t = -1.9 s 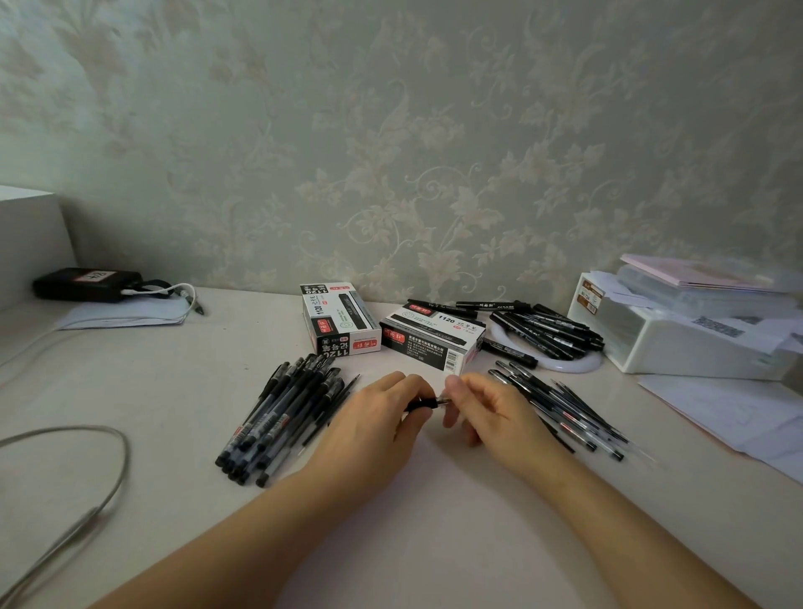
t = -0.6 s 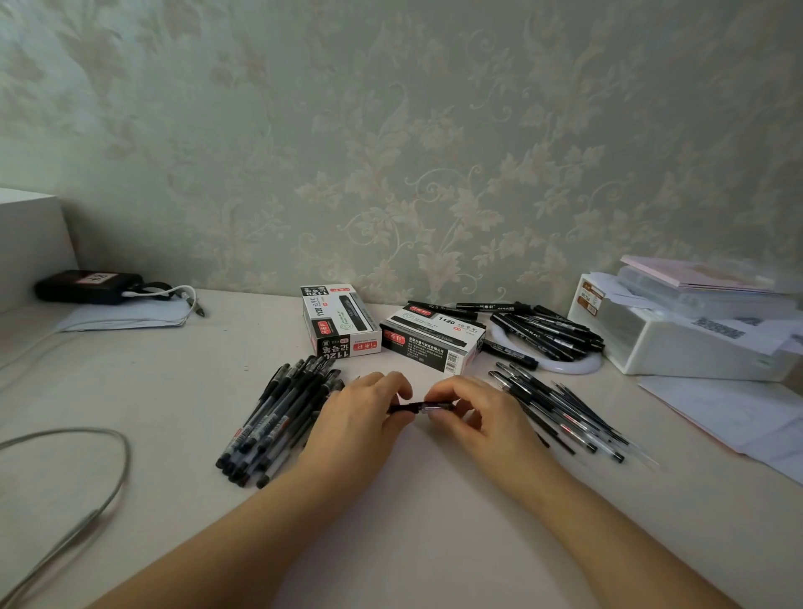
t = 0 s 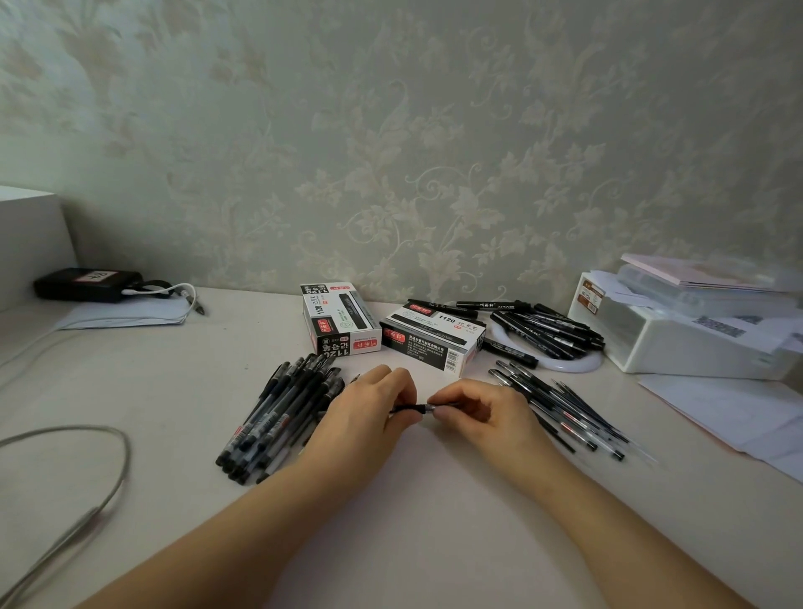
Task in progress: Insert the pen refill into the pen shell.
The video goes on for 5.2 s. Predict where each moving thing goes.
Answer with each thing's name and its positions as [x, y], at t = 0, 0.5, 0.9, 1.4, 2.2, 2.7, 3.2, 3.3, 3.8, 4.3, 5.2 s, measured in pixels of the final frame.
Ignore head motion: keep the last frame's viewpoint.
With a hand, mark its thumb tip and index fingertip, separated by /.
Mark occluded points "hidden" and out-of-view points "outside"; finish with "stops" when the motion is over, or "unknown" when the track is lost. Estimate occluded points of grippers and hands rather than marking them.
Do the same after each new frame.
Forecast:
black gel pen: [401, 408] [405, 407] [389, 378] hidden hidden hidden hidden hidden [326, 426] stops
clear pen cap with black clip: [435, 408] [427, 410] [411, 372] hidden hidden hidden hidden hidden [357, 385] stops
black gel pen: hidden hidden hidden hidden [517, 385] [516, 387] [518, 379] [509, 352] [437, 367] [420, 395] [422, 421]
clear pen cap with black clip: hidden hidden hidden hidden [500, 375] [500, 377] [499, 365] [486, 332] [471, 340] [445, 389] [470, 392]
left hand: [422, 407]/[413, 402] [425, 404]/[413, 400] [398, 371]/[384, 370] [306, 364]/[310, 351] [360, 374]/[352, 355] [392, 385]/[386, 371] [413, 391]/[410, 378] [417, 387]/[412, 379] [446, 394]/[441, 363] [432, 396]/[418, 404] [467, 462]/[425, 425]
right hand: [435, 412]/[428, 404] [432, 413]/[426, 407] [435, 393]/[432, 370] [439, 399]/[432, 379] [522, 381]/[520, 378] [519, 385]/[529, 383] [515, 373]/[523, 363] [506, 356]/[509, 339] [445, 364]/[442, 354] [426, 387]/[427, 393] [453, 394]/[454, 386]

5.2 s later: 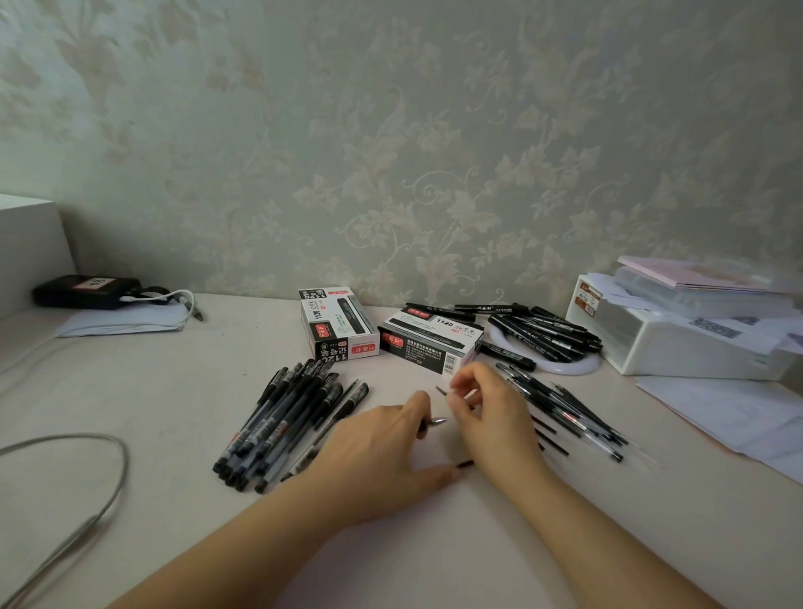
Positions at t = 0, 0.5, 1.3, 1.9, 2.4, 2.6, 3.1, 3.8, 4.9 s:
black gel pen: [420, 426] [369, 396] [414, 405] [411, 405] [412, 400] [408, 398] [391, 383] [412, 387] [360, 392]
silver pen tip cone: [437, 422] [379, 391] [409, 397] [433, 403] [432, 399] [451, 387] [462, 387] [431, 414] [431, 414]
black ink refill: hidden hidden hidden hidden hidden [433, 392] [411, 374] [435, 378] hidden
left hand: [465, 466]/[423, 429] [361, 400]/[354, 406] [433, 409]/[412, 411] [424, 406]/[410, 402] [420, 396]/[414, 401] [413, 391]/[408, 400] [395, 380]/[385, 388] [424, 388]/[414, 389] [357, 389]/[348, 394]
right hand: [451, 398]/[452, 391] [475, 401]/[471, 391] [423, 394]/[428, 414] [431, 387]/[430, 406] [431, 390]/[429, 398] [445, 386]/[443, 383] [455, 393]/[455, 392] [431, 385]/[424, 383] [470, 396]/[467, 388]

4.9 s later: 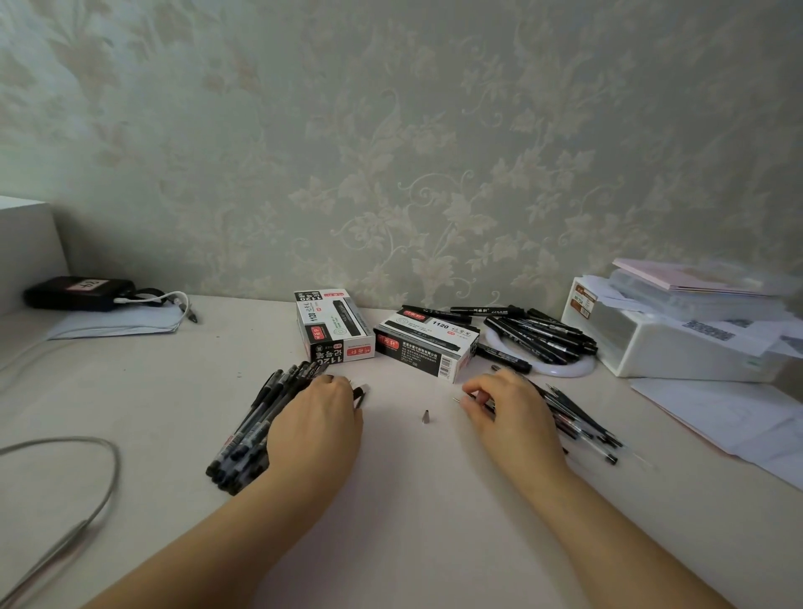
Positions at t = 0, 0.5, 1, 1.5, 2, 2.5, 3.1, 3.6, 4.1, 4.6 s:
black gel pen: [355, 394] [406, 375] [409, 391] [409, 394] [400, 388] [408, 408] [410, 413] [406, 409] [407, 411] [418, 409]
black ink refill: [483, 406] [443, 378] [473, 369] [463, 375] [420, 379] hidden hidden hidden hidden hidden
left hand: [352, 391]/[343, 397] [418, 383]/[404, 385] [416, 392]/[427, 383] [416, 396]/[428, 386] [404, 392]/[413, 385] [415, 407]/[425, 403] [421, 412]/[425, 409] [419, 409]/[422, 407] [423, 411]/[423, 409] [422, 394]/[421, 400]
right hand: [465, 398]/[462, 390] [419, 386]/[416, 389] [500, 350]/[483, 365] [483, 353]/[467, 370] [419, 424]/[417, 420] [430, 403]/[424, 397] [426, 381]/[427, 424] [421, 389]/[424, 415] [428, 392]/[431, 415] [429, 391]/[443, 426]

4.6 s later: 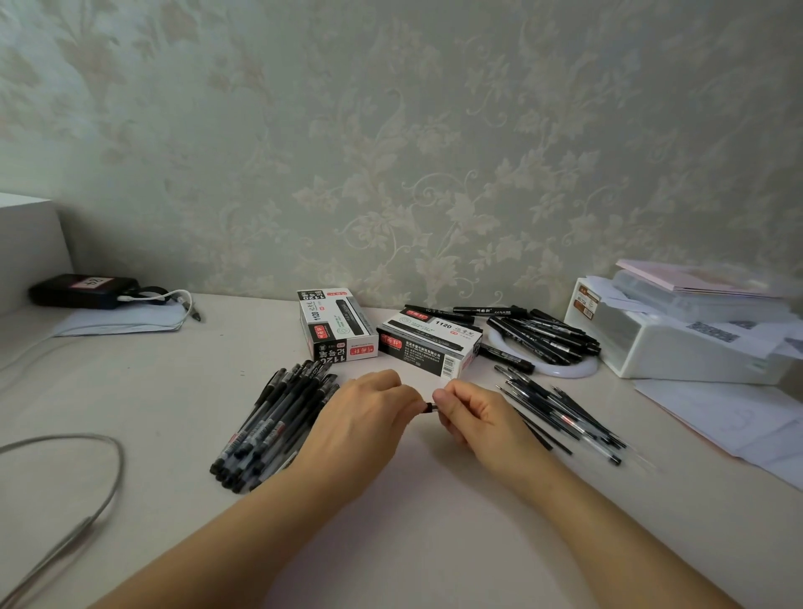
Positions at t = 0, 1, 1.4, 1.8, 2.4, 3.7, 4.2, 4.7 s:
black gel pen: [422, 408] [389, 397] [393, 393] [408, 405] [416, 404] hidden [327, 418] [327, 418]
clear pen cap with black clip: hidden [489, 403] [454, 398] [446, 399] [445, 399] hidden [357, 381] [357, 381]
silver pen tip cone: [435, 407] [414, 388] [420, 385] hidden hidden hidden hidden hidden
black gel pen: hidden [571, 426] [571, 426] [571, 426] [571, 426] [529, 395] [451, 350] [417, 395]
clear pen cap with black clip: hidden hidden hidden hidden hidden hidden [440, 332] [453, 375]
left hand: [426, 394]/[425, 400] [395, 393]/[399, 382] [399, 389]/[407, 379] [418, 401]/[429, 392] [418, 398]/[431, 389] [393, 397]/[396, 380] [457, 412]/[446, 372] [425, 404]/[423, 405]
right hand: [432, 390]/[447, 426] [481, 400]/[485, 400] [447, 398]/[442, 393] [437, 403]/[432, 395] [435, 402]/[427, 395] [531, 393]/[533, 397] [451, 352]/[442, 340] [436, 374]/[430, 386]

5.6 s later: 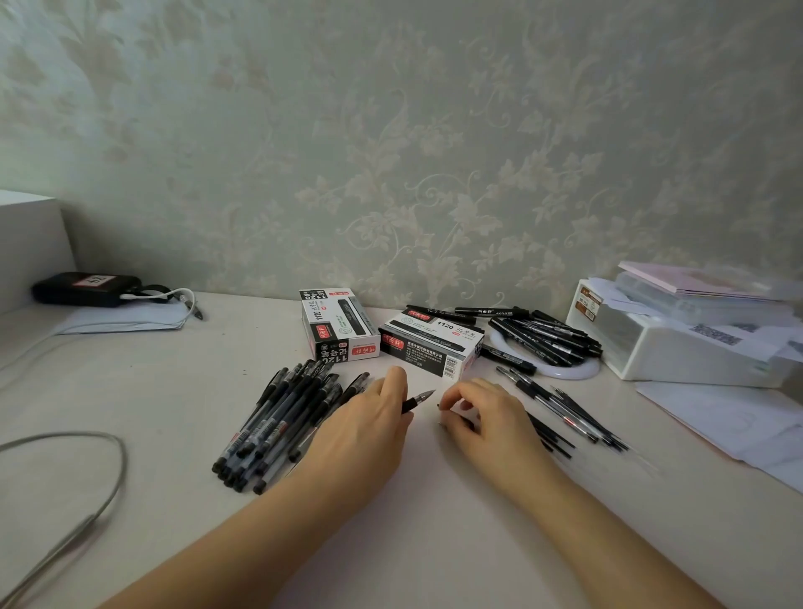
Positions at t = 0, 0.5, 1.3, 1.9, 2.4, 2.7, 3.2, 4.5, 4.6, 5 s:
black gel pen: hidden hidden hidden hidden hidden hidden hidden [372, 442] [373, 457] [404, 469]
clear pen cap with black clip: hidden hidden hidden hidden hidden hidden hidden [398, 423] [411, 436] [427, 457]
black gel pen: [406, 406] [418, 401] [420, 406] [416, 422] [407, 411] [410, 405] [376, 382] [361, 400] [362, 403] [403, 382]
silver pen tip cone: [425, 396] [436, 400] [438, 403] [451, 412] [435, 432] stops
black ink refill: hidden hidden hidden [443, 414] [436, 395] [439, 389] [490, 365] hidden hidden hidden
left hand: [412, 406]/[398, 404] [427, 399]/[416, 402] [429, 401]/[420, 411] [439, 437]/[416, 417] [425, 413]/[406, 406] [431, 408]/[413, 406] [390, 386]/[377, 384] [368, 403]/[355, 397] [364, 400]/[351, 396] [423, 376]/[406, 372]
right hand: [446, 412]/[440, 412] [432, 386]/[429, 398] [440, 390]/[436, 402] [447, 419]/[446, 417] [431, 434]/[424, 427] [437, 398]/[435, 391] [525, 346]/[521, 346] [426, 429]/[428, 432] [428, 427]/[429, 430] [425, 387]/[424, 385]

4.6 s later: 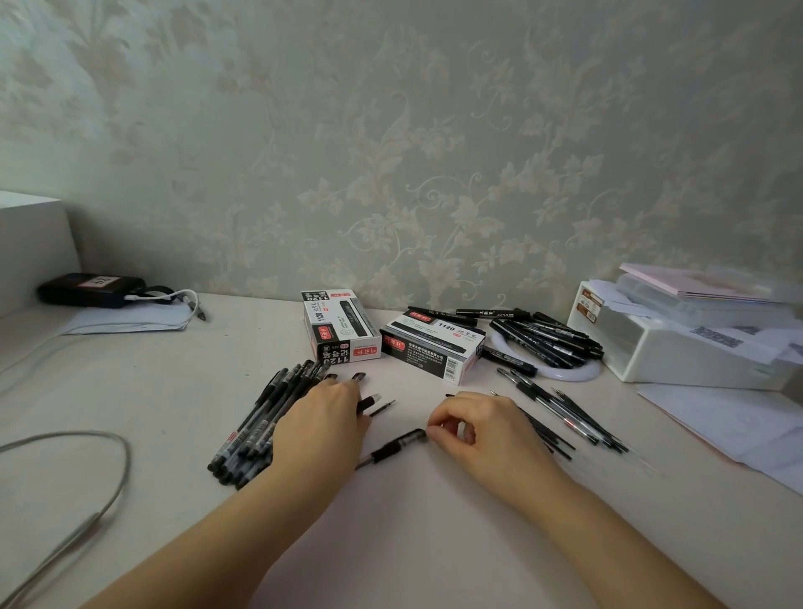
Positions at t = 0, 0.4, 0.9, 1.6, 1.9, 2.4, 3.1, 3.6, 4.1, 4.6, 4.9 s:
black gel pen: [374, 457] [403, 469] stops
clear pen cap with black clip: [412, 437] [428, 458] stops
black gel pen: [363, 404] [403, 383] [422, 402] [416, 397] [413, 395] [409, 398] [417, 407] [419, 415] [415, 411] [417, 399] [395, 393]
silver pen tip cone: [440, 433] [440, 433] [440, 433] [440, 433] [440, 433] [443, 410] [433, 406] [438, 414] [435, 410] [440, 395] [417, 388]
black ink refill: hidden [449, 386] [484, 371] [478, 374] [433, 385] [431, 390] hidden hidden hidden hidden hidden
left hand: [365, 401]/[352, 397] [424, 378]/[407, 373] [443, 405]/[434, 408] [435, 395]/[426, 402] [430, 395]/[430, 394] [425, 395]/[422, 397] [429, 407]/[432, 411] [431, 414]/[433, 413] [431, 411]/[432, 410] [425, 399]/[423, 394] [399, 384]/[405, 380]
right hand: [428, 428]/[430, 431] [425, 388]/[425, 386] [513, 341]/[495, 362] [507, 340]/[491, 363] [420, 397]/[415, 382] [439, 412]/[442, 411] [435, 400]/[434, 403] [434, 398]/[441, 422] [436, 395]/[436, 414] [467, 360]/[448, 392] [469, 395]/[469, 379]

